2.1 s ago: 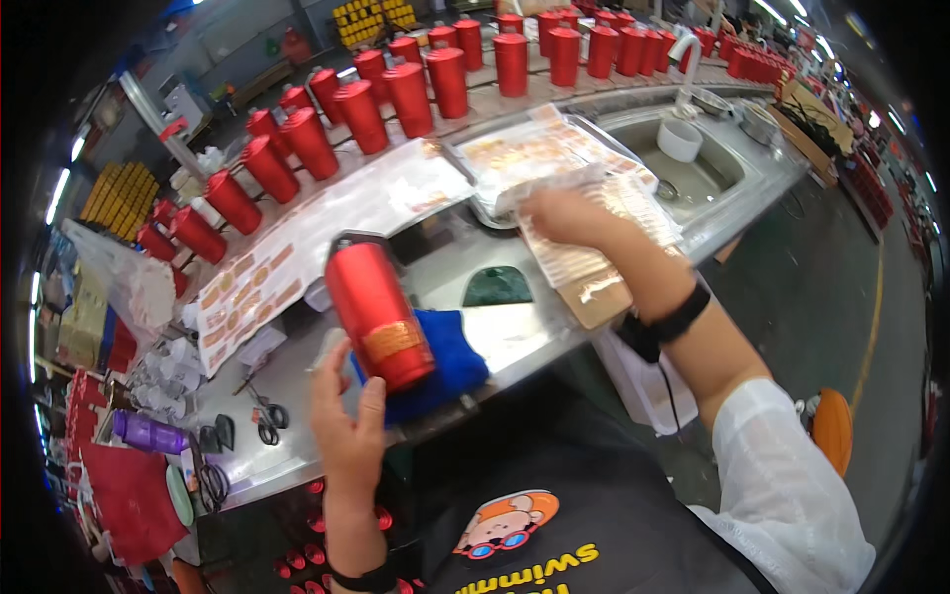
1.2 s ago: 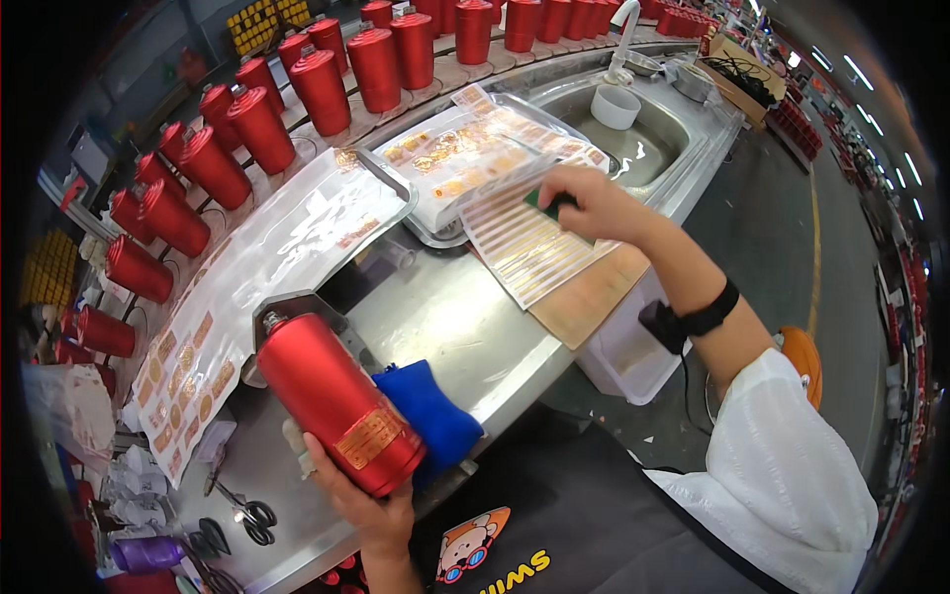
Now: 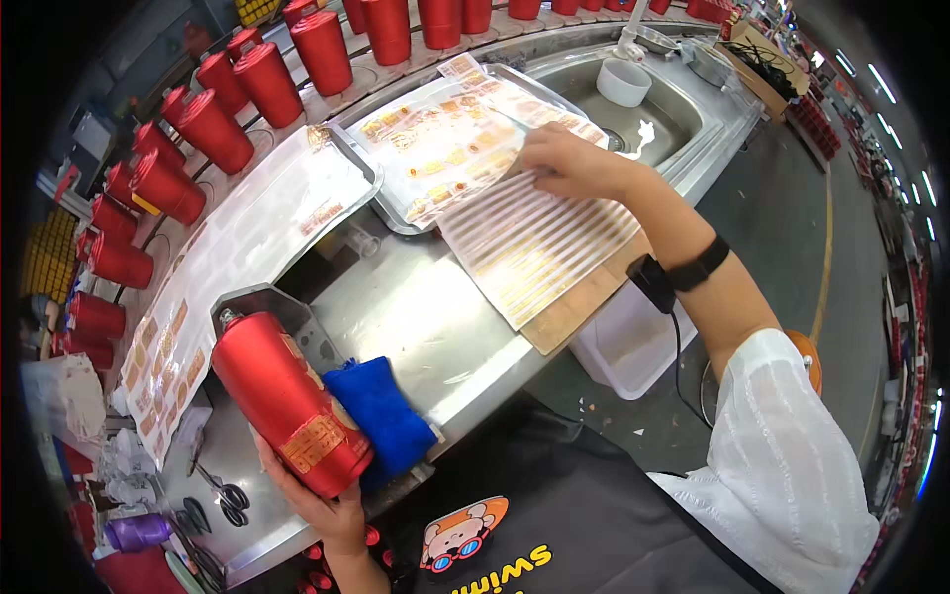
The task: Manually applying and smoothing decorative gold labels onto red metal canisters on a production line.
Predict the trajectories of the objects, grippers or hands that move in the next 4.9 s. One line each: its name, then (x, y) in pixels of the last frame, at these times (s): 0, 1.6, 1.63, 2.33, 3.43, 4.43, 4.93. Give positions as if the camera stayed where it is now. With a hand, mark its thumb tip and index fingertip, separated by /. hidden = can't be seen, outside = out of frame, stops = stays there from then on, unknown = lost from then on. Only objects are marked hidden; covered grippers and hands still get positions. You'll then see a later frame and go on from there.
red canister with gold labels: (289, 402) (306, 393) (303, 397) (305, 389) (292, 398) (297, 392) (300, 390)
thin gold decal strip: hidden (471, 203) (459, 216) (396, 382) (360, 471) (370, 461) (374, 457)
left hand: (354, 473)/(256, 434) (378, 453)/(278, 429) (376, 454)/(277, 430) (369, 469)/(282, 436) (342, 484)/(339, 484) (337, 475)/(308, 450) (346, 467)/(306, 447)
right hand: (547, 189)/(534, 177) (499, 208)/(510, 197) (492, 220)/(503, 208) (428, 386)/(430, 382) (389, 461)/(388, 447) (405, 438)/(405, 430) (405, 439)/(406, 427)

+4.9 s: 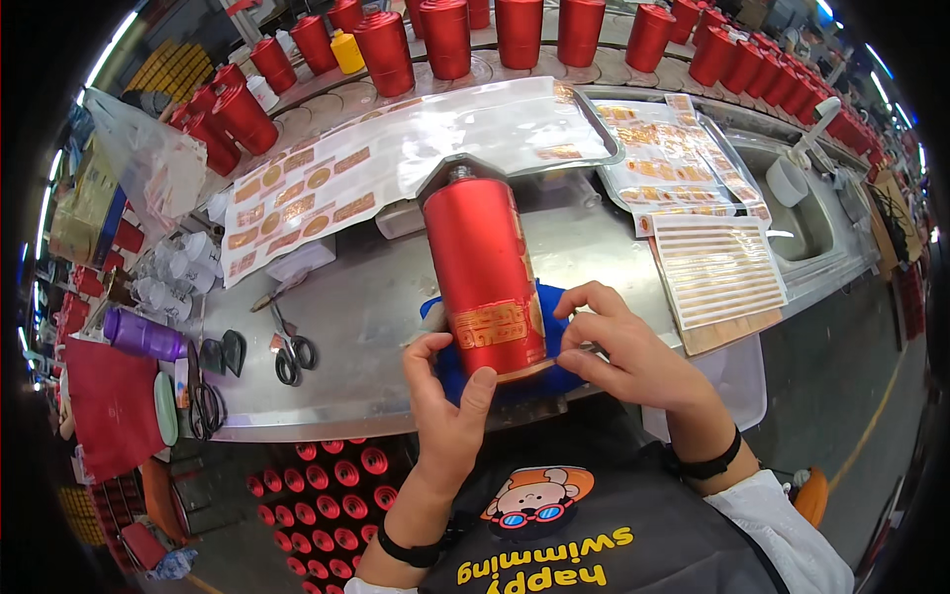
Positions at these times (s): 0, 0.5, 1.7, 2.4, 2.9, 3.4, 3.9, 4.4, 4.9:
thin gold decal strip: (524, 371) (513, 375) (531, 369) (543, 366) (538, 364) (551, 362) (550, 362) (536, 366) (536, 365)
left hand: (491, 369)/(445, 335) (482, 372)/(441, 337) (512, 391)/(520, 377) (492, 404)/(508, 405) (498, 402)/(513, 398) (492, 392)/(509, 401) (494, 397)/(511, 399) (482, 396)/(496, 405) (491, 399)/(505, 400)
right hand: (566, 366)/(572, 356) (545, 373)/(566, 364) (548, 374)/(552, 360) (577, 364)/(587, 359) (577, 362)/(584, 355) (590, 362)/(599, 357) (590, 361)/(598, 355) (582, 358)/(589, 352) (577, 359)/(585, 354)

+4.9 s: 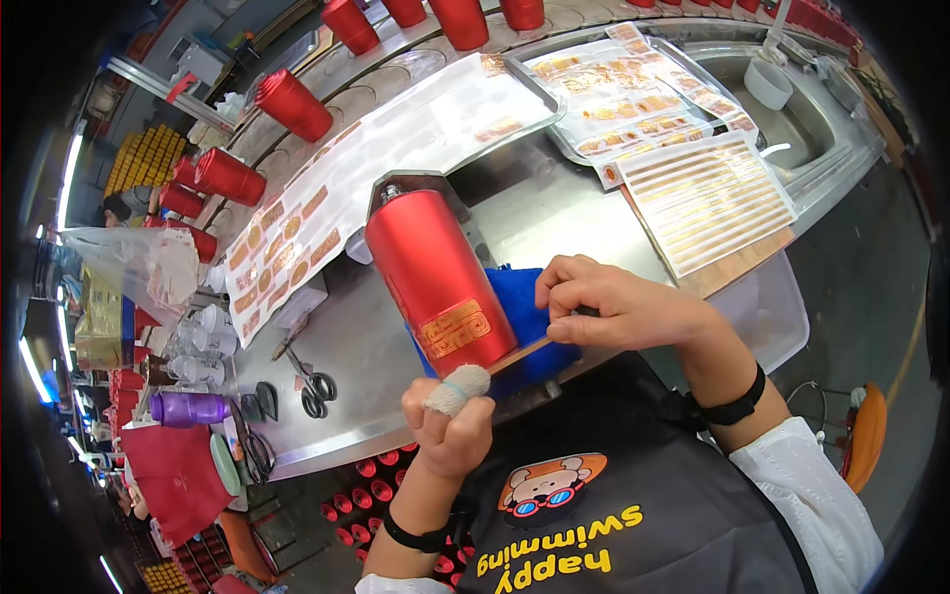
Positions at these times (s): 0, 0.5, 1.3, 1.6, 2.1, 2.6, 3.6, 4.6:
dark green scraper: (585, 312) (579, 313) (557, 322) (568, 321) (565, 323) (565, 322) (561, 337) hidden
thin gold decal strip: (518, 355) (520, 352) (506, 360) (518, 354) (506, 361) (513, 358) (489, 372) (496, 368)
left hand: (485, 395)/(492, 397) (487, 394)/(498, 401) (484, 395)/(490, 397) (494, 391)/(504, 395) (473, 380)/(447, 375) (487, 397)/(494, 396) (466, 384)/(416, 356) (482, 365)/(406, 316)
right hand: (557, 340)/(569, 332) (551, 342)/(564, 332) (535, 351)/(545, 341) (540, 349)/(554, 338) (537, 351)/(549, 341) (537, 350)/(545, 340) (538, 363)/(549, 342) (517, 366)/(533, 343)

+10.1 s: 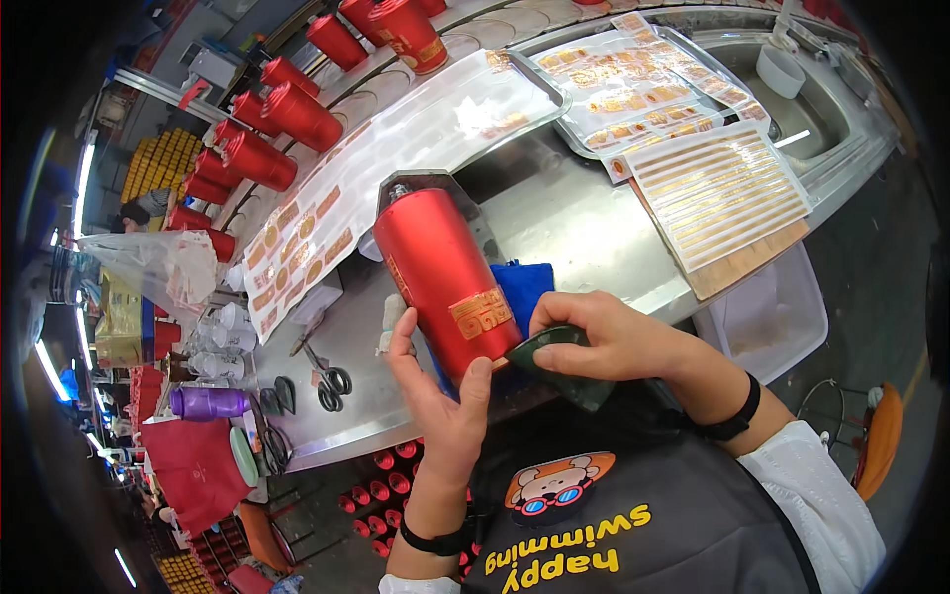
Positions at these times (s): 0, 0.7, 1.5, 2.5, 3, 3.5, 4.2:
left hand: (483, 358)/(412, 311) (486, 357)/(414, 308) (490, 357)/(416, 311) (490, 358)/(414, 314) (478, 394)/(488, 388) (457, 394)/(456, 384) (470, 378)/(461, 358)
right hand: (539, 361)/(538, 340) (537, 365)/(535, 344) (529, 369)/(530, 349) (530, 364)/(529, 344) (545, 345)/(540, 332) (557, 349)/(551, 328) (546, 359)/(541, 337)

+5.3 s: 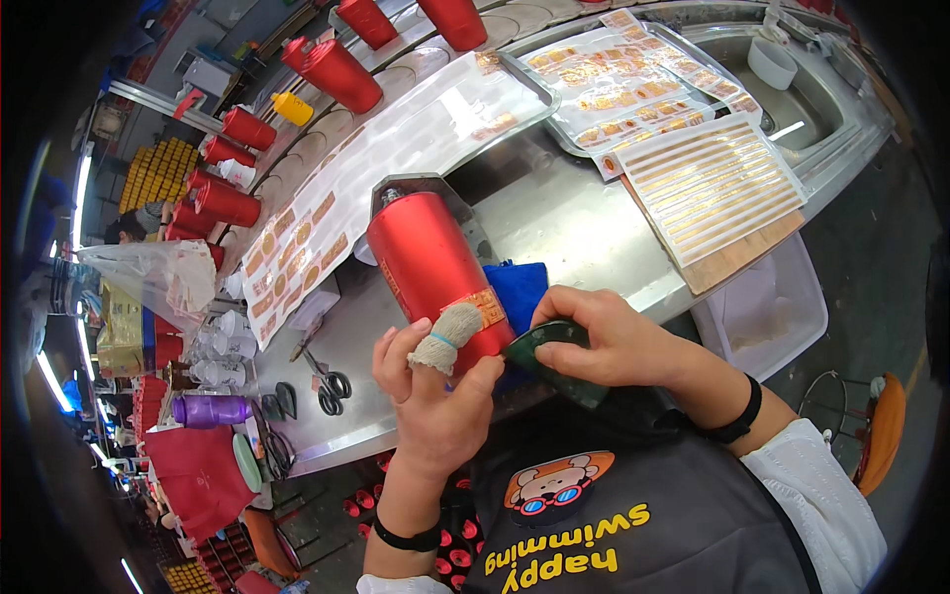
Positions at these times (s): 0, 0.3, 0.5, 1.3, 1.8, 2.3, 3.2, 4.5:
dark green scraper: (558, 364) (559, 362) (556, 364) (549, 371) (552, 368) (558, 363) (488, 376) (503, 378)
left hand: (477, 378)/(492, 363) (478, 374)/(492, 361) (471, 372)/(482, 361) (484, 364)/(456, 333) (475, 365)/(440, 337) (474, 397)/(482, 386) (457, 400)/(442, 383) (488, 361)/(416, 320)
right hand: (544, 354)/(541, 333) (544, 354)/(541, 332) (542, 356)/(538, 332) (533, 366)/(531, 343) (535, 357)/(531, 336) (542, 353)/(538, 334) (535, 369)/(513, 368) (544, 380)/(518, 380)

